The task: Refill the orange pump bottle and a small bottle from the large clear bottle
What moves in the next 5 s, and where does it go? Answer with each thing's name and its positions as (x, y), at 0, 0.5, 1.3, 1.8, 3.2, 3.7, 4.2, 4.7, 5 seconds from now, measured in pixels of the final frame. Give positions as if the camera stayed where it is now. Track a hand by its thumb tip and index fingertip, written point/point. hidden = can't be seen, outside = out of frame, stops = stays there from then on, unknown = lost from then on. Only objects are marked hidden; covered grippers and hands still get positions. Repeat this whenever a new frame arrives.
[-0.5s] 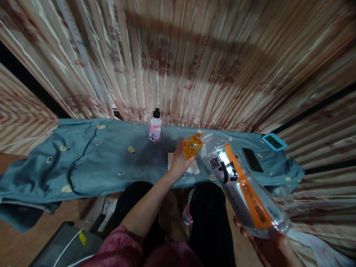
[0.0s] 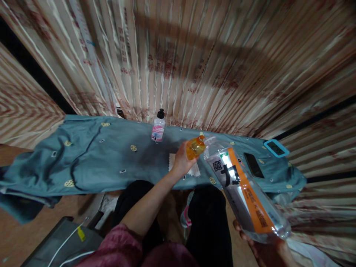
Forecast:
right hand: (280, 234)/(255, 205) (282, 245)/(250, 209) (280, 233)/(249, 209) (279, 229)/(253, 210) (275, 227)/(254, 208) (279, 227)/(254, 210) (277, 225)/(254, 208) (275, 227)/(254, 210) (277, 229)/(254, 207)

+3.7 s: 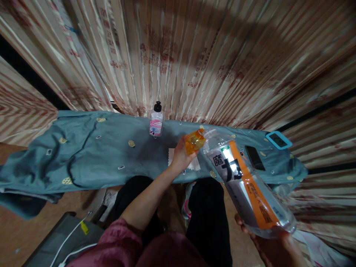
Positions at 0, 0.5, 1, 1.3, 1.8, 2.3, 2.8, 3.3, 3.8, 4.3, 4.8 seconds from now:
right hand: (283, 223)/(256, 205) (281, 220)/(255, 202) (279, 223)/(256, 205) (281, 225)/(255, 202) (279, 225)/(256, 200) (282, 225)/(255, 199) (280, 223)/(258, 197) (281, 224)/(256, 198) (280, 223)/(257, 198) (279, 223)/(255, 202) (281, 224)/(258, 199)

